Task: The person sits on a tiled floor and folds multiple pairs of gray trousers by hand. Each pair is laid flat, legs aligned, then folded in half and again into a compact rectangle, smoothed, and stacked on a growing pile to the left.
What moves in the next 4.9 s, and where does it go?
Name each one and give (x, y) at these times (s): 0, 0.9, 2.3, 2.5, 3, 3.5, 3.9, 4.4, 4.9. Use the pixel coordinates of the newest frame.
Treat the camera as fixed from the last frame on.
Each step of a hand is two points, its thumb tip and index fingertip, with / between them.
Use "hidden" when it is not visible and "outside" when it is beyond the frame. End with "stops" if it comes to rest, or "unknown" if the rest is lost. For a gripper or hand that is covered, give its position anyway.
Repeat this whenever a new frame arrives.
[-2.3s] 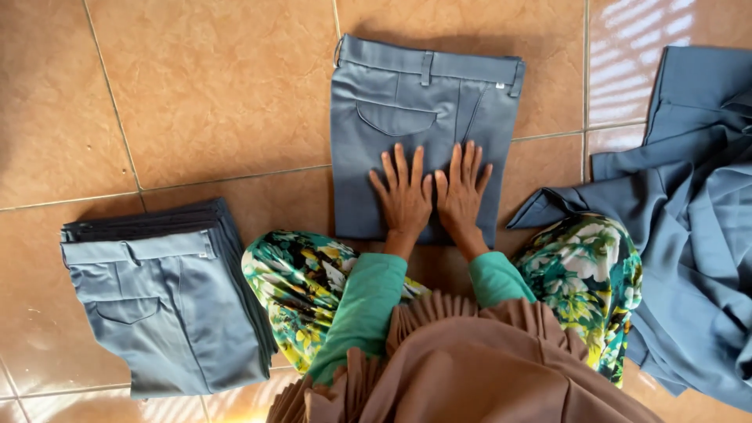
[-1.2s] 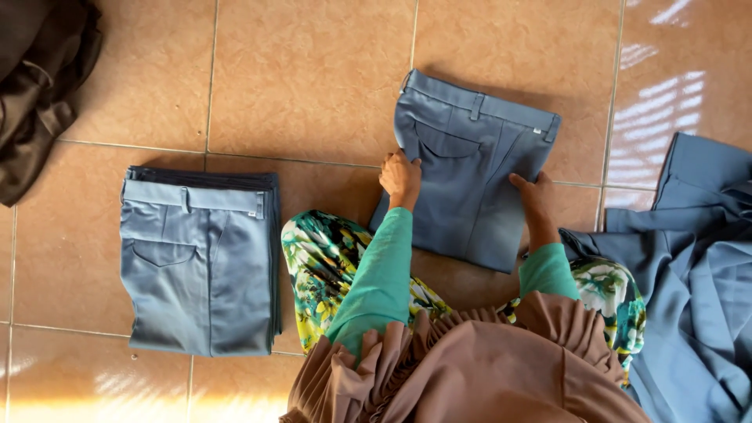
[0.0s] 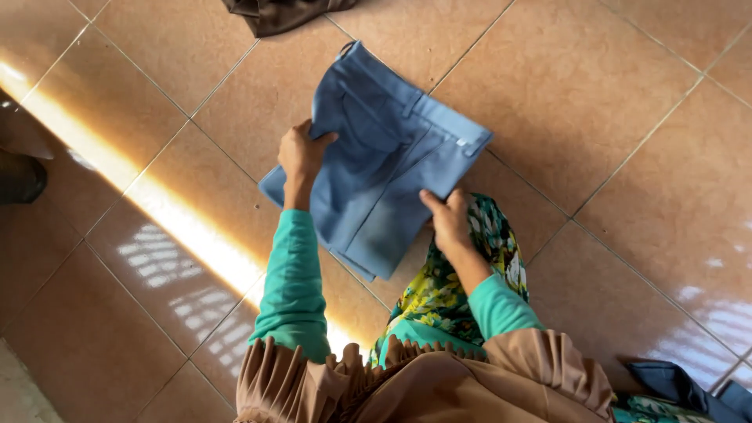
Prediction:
left hand: (337, 138)/(318, 130) (336, 156)/(306, 135) (466, 165)/(451, 138) (520, 179)/(513, 147) (561, 198)/(560, 166) (658, 279)/(676, 250) outside outside outside
right hand: (421, 190)/(435, 189) (422, 207)/(451, 201) (472, 162)/(493, 136) (527, 177)/(553, 155) (564, 198)/(598, 181) (659, 279)/(701, 277) outside outside outside

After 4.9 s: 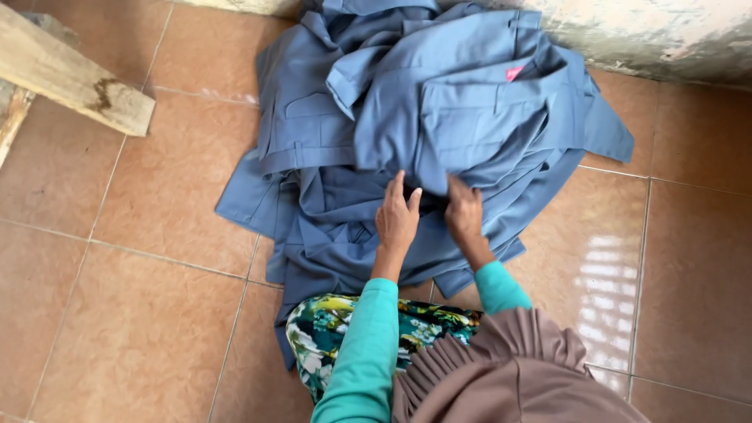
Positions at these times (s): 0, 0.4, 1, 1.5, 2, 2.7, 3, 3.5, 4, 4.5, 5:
blue-gray trousers: (464, 106) (433, 168) (411, 170) (408, 165) (388, 165) (361, 201) (357, 199) (316, 242) (269, 288) (271, 279) (229, 369)
left hand: (418, 191)/(401, 171) (333, 209)/(328, 200) (449, 226)/(459, 199) (396, 250)/(377, 239) (304, 259)/(298, 254) (262, 329)/(255, 332) (247, 320)/(236, 318) (203, 385)/(198, 415) outside (237, 414)/(223, 401) outside
right hand: (453, 198)/(445, 174) (402, 240)/(394, 229) (464, 168)/(434, 176) (436, 183)/(419, 166) (318, 207)/(308, 188) (247, 322)/(244, 328) (270, 336)/(252, 326) (236, 395)/(224, 397) (245, 411)/(229, 421) (249, 390)/(234, 394) (239, 417)/(219, 422)

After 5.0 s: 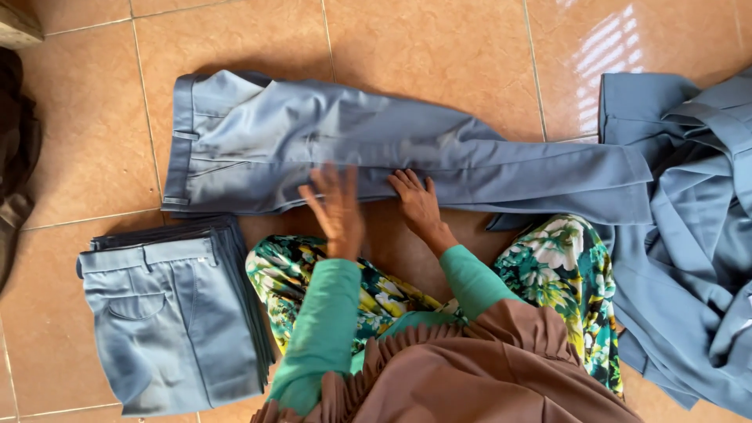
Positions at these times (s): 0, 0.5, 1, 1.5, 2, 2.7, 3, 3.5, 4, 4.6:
blue-gray trousers: (405, 153) (385, 147) (365, 150) (315, 108) (323, 152) (330, 153) (332, 152) (329, 155) (334, 154) (337, 154)
left hand: (337, 195)/(350, 163) (356, 192)/(359, 178) (385, 153)/(396, 148) (283, 58)/(298, 66) (287, 191)/(297, 196) (352, 203)/(354, 191) (344, 198)/(341, 193) (350, 213)/(348, 208) (381, 163)/(385, 151) (377, 132)/(374, 108)
right hand: (408, 194)/(391, 176) (450, 193)/(438, 183) (493, 190)/(479, 183) (547, 68)/(530, 45) (489, 187)/(466, 180) (494, 175)/(507, 167) (498, 166)/(511, 165) (497, 186)/(510, 183) (496, 180)/(506, 182) (453, 141)/(470, 119)

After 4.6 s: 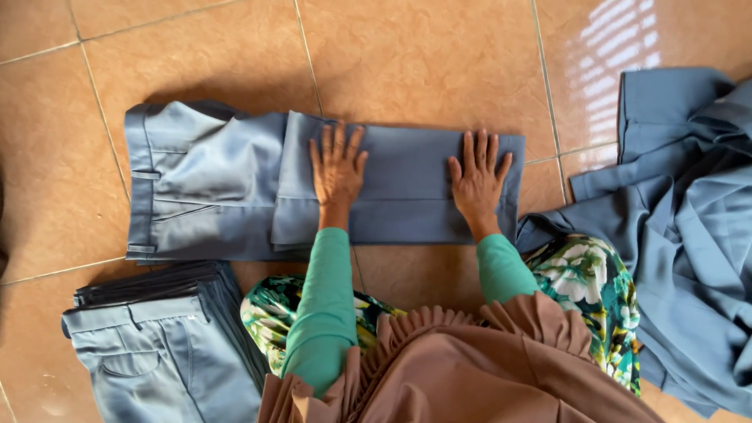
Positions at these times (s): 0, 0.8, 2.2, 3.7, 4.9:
blue-gray trousers: (323, 186) (323, 186) (372, 200) (333, 182) (333, 179)
left hand: (365, 151)/(359, 126) (409, 191)/(398, 165) (452, 196)/(445, 182) (356, 193)/(340, 174) (384, 205)/(365, 186)
right hand: (451, 158)/(469, 132) (444, 188)/(465, 160) (614, 208)/(626, 169) (459, 169)/(461, 155) (470, 195)/(482, 173)

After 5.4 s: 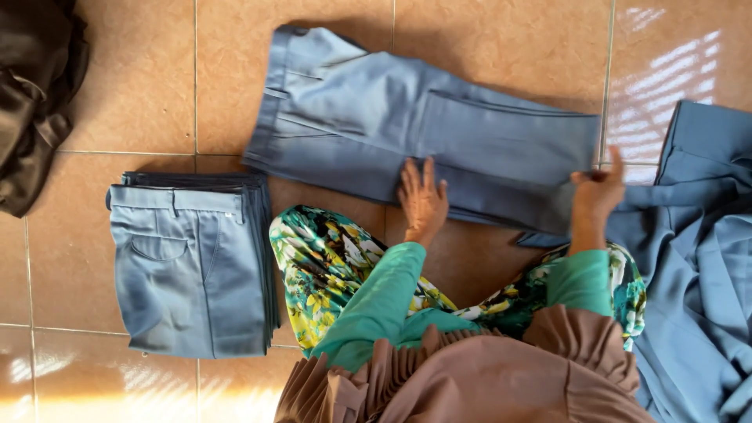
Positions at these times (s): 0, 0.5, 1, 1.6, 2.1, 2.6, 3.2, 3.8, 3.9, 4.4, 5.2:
blue-gray trousers: (421, 135) (467, 144) (466, 144) (464, 144) (465, 145) (466, 144) (464, 144) (465, 144) (464, 145) (454, 144) (463, 163)
left hand: (443, 183)/(428, 158) (450, 171)/(455, 165) (392, 63)/(393, 59) (323, 76)/(304, 66) (309, 107)/(303, 114) (321, 158)/(306, 151) (452, 211)/(451, 202) (454, 211)/(450, 210) (465, 210)/(450, 212) (460, 200)/(459, 178) (487, 190)/(492, 183)
right hand: (575, 176)/(613, 147) (492, 137)/(490, 133) (472, 64)/(474, 61) (448, 86)/(444, 72) (426, 122)/(431, 100) (407, 167)/(413, 143) (472, 211)/(475, 211) (473, 214)/(477, 210) (504, 198)/(505, 193) (602, 175)/(622, 169) (535, 178)/(548, 167)

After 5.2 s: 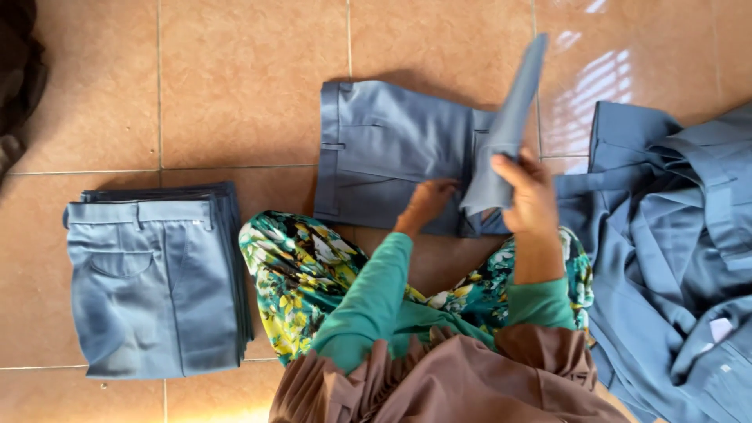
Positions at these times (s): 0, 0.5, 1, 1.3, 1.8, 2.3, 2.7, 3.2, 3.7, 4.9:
blue-gray trousers: (429, 159) (404, 155) (401, 157) (412, 157) (406, 162) (399, 162) (399, 157) (412, 148) stops
left hand: (453, 187)/(457, 181) (361, 167)/(348, 156) (337, 181)/(323, 175) (350, 189)/(336, 183) (429, 129)/(431, 115) (476, 101)/(464, 97) (482, 86)/(477, 90) (479, 137)/(485, 118) (379, 134)/(362, 110) (396, 170)/(382, 146)
right hand: (490, 159)/(500, 149) (425, 177)/(425, 163) (462, 181)/(472, 176) (481, 172)/(492, 170) (484, 187)/(484, 192) (477, 188)/(474, 195) (466, 201)/(466, 211) (493, 147)/(502, 132) (460, 139)/(479, 119) (448, 172)/(466, 151)

